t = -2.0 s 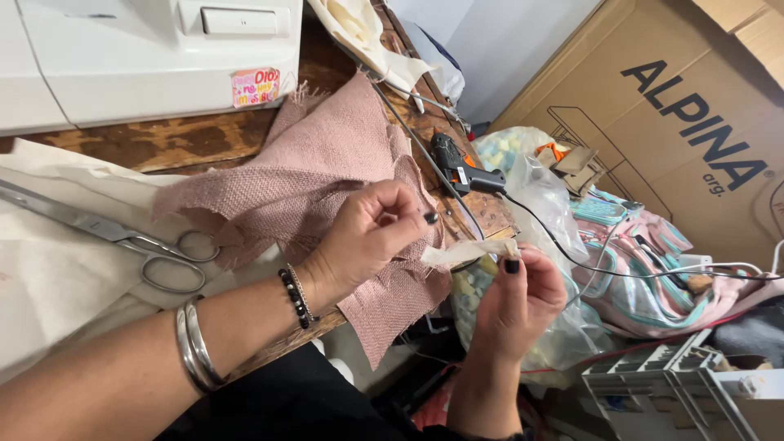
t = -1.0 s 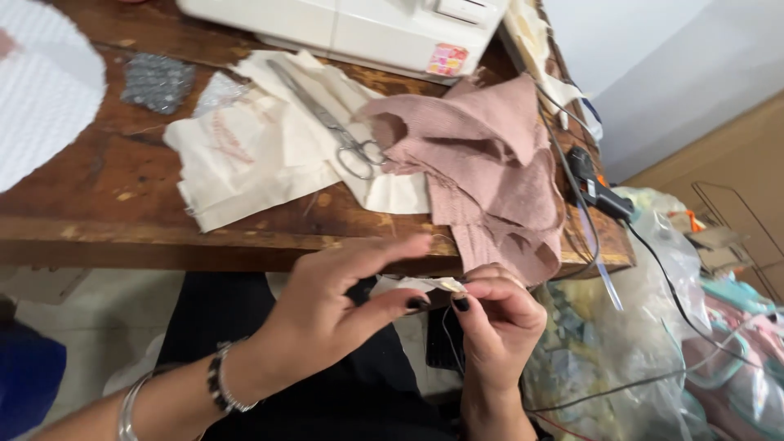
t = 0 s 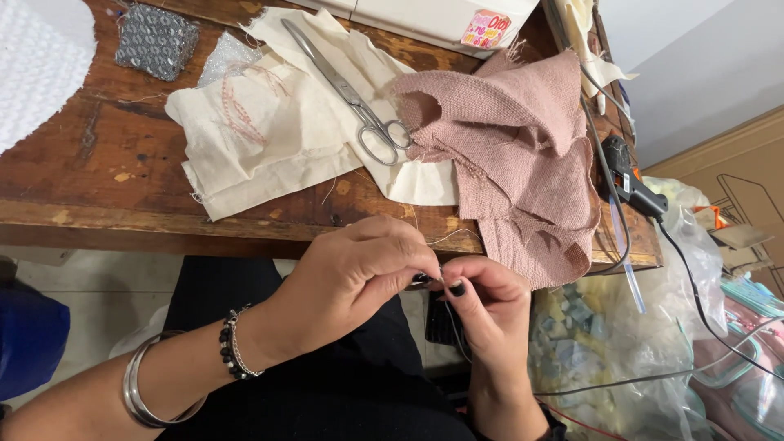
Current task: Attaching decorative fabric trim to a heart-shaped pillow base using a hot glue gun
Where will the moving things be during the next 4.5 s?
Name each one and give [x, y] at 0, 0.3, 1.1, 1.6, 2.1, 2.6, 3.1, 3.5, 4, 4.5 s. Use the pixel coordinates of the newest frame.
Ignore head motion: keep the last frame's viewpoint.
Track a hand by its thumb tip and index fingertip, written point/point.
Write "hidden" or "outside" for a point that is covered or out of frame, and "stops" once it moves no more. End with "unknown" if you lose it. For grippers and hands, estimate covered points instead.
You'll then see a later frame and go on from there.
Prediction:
left hand: [423, 268]/[437, 271] [422, 278]/[441, 281] [427, 288]/[429, 280] [423, 286]/[425, 291] [422, 286]/[432, 285] [429, 283]/[441, 274] [429, 288]/[445, 280] [437, 289]/[441, 286] [439, 292]/[446, 283] [442, 298]/[454, 283]
right hand: [451, 278]/[445, 276] [445, 287]/[439, 288] [446, 285]/[445, 289] [433, 284]/[443, 286] [446, 298]/[445, 281] [440, 287]/[445, 281] [446, 285]/[454, 284] [453, 298]/[459, 283] [446, 287]/[449, 288] [449, 288]/[458, 288]

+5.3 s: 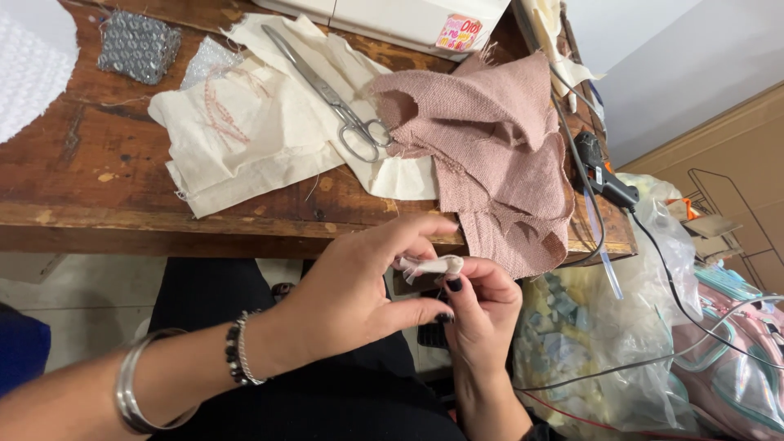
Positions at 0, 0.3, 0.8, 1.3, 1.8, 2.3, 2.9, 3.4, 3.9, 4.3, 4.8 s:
small cream fabric strip: [434, 266] [458, 260] [469, 274] [468, 274] [468, 273] [464, 264] [495, 259] [553, 208] [582, 159] [565, 162] [585, 170]
black hot glue gun: [600, 173] [600, 173] [600, 173] [600, 173] [600, 173] [600, 173] [600, 173] [600, 173] [601, 161] [664, 173] [632, 243]
left hand: [444, 314]/[454, 230] [456, 269]/[460, 260] [471, 283]/[471, 281] [458, 283]/[469, 276] [457, 291]/[473, 267] [466, 288]/[457, 247] [493, 257]/[520, 245] [577, 189]/[576, 199] [590, 142]/[589, 143] [573, 142]/[571, 142] [593, 159]/[590, 167]
right hand: [455, 277]/[453, 267] [463, 274]/[463, 274] [460, 284]/[459, 286] [468, 311]/[488, 260] [478, 287]/[474, 281] [469, 291]/[469, 276] [495, 270]/[498, 260] [590, 204]/[633, 203] [618, 205]/[615, 150] [652, 195]/[680, 167] [617, 252]/[615, 238]

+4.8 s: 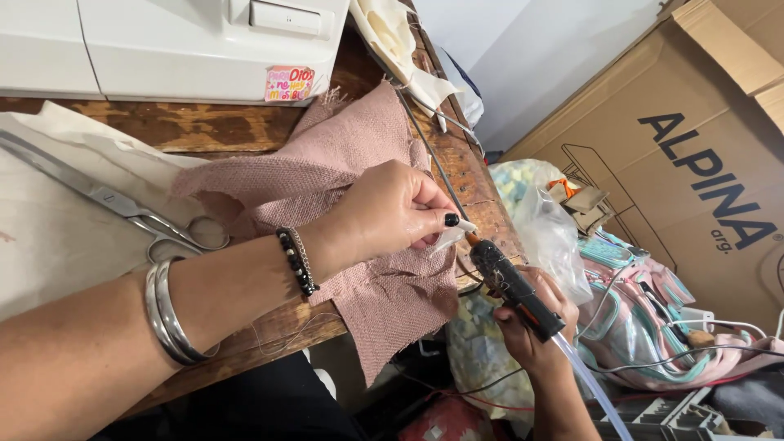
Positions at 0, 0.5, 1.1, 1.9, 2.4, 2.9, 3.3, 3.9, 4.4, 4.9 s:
small cream fabric strip: [453, 233] [451, 238] [453, 232] [451, 229] [456, 223] [474, 206] [467, 275] [395, 395] [333, 426] [320, 410]
black hot glue gun: [514, 290] [509, 291] [501, 296] [509, 292] [501, 298] [533, 242] [486, 220] stops
left hand: [458, 220]/[457, 228] [455, 220]/[454, 225] [457, 216]/[456, 221] [453, 210]/[459, 217] [460, 205]/[457, 212] [466, 189]/[479, 194] [473, 245]/[469, 259] [388, 380]/[400, 386] [336, 429]/[341, 428] [317, 407]/[337, 397]
right hand: [501, 311]/[501, 281] [493, 309]/[497, 284] [486, 311]/[498, 290] [494, 302]/[504, 291] [487, 310]/[499, 294] [518, 260]/[537, 247] [517, 235]/[520, 199] [445, 365]/[436, 348] [372, 392]/[364, 386] [347, 395]/[349, 382]

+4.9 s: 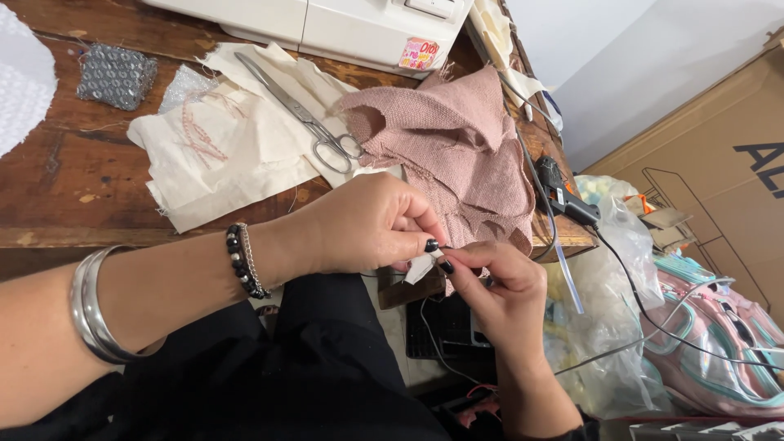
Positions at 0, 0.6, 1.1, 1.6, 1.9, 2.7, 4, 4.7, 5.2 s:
small cream fabric strip: [424, 263] [423, 257] [439, 244] [438, 248] [440, 252] [419, 266] [405, 285] [399, 307] [390, 303]
left hand: [428, 247]/[441, 250] [418, 240]/[427, 222] [440, 260]/[441, 223] [418, 254]/[438, 217] [412, 240]/[430, 204] [405, 280]/[411, 262] [391, 294]/[398, 282] [387, 306]/[394, 296] [373, 304]/[385, 293]
right hand: [441, 264]/[445, 253] [438, 261]/[447, 252] [443, 259]/[445, 258] [450, 255]/[448, 253] [447, 261]/[443, 252] [414, 280]/[420, 269] [408, 281]/[416, 284] [400, 302]/[409, 302] [392, 298]/[408, 300]

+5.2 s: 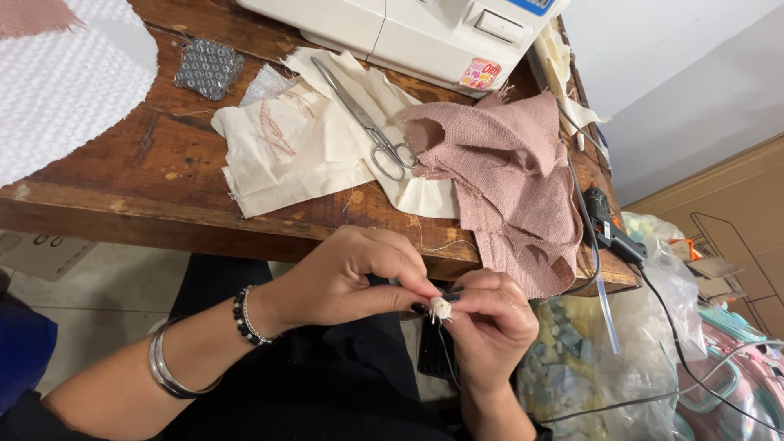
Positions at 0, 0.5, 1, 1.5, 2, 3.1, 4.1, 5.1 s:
small cream fabric strip: [439, 307] [422, 320] [416, 297] [400, 312] [390, 297] [391, 290] [374, 292] [344, 233]
left hand: [426, 304]/[439, 296] [408, 310]/[412, 305] [409, 304]/[414, 288] [391, 312]/[396, 291] [379, 299]/[387, 292] [371, 294]/[378, 280] [359, 289]/[370, 285] [335, 255]/[344, 253]
right hand: [438, 303]/[453, 307] [413, 316]/[424, 311] [418, 296]/[423, 294] [401, 316]/[404, 308] [386, 323]/[398, 286] [387, 299]/[398, 278] [359, 326]/[384, 269] [402, 177]/[397, 157]

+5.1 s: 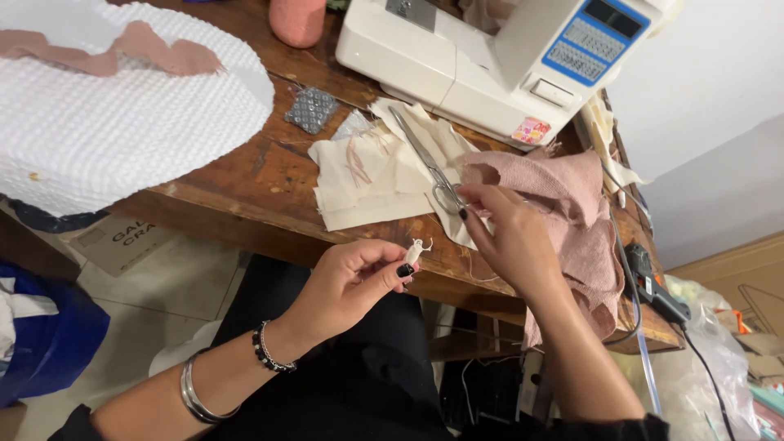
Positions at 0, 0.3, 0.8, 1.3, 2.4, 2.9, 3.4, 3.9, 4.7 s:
small cream fabric strip: [414, 252] [396, 237] [344, 206] [344, 176] [367, 198] [389, 229] [398, 254] [399, 268] [400, 277]
silver metal scissors: [432, 169] [433, 169] [463, 164] [463, 203] [469, 193] [441, 193] [448, 195] stops
left hand: [406, 270]/[411, 270] [387, 248]/[388, 235] [348, 219]/[345, 206] [339, 189]/[345, 177] [371, 206]/[371, 197] [380, 234]/[378, 221] [386, 258]/[390, 244] [381, 266]/[392, 250] [387, 272]/[389, 256]
right hand: [463, 212]/[460, 195] [458, 208]/[457, 179] [492, 197]/[497, 186] [454, 242]/[468, 204] [461, 241]/[483, 231] [457, 225]/[457, 211] [406, 268]/[400, 234] [422, 264]/[414, 262] [421, 273]/[409, 271]

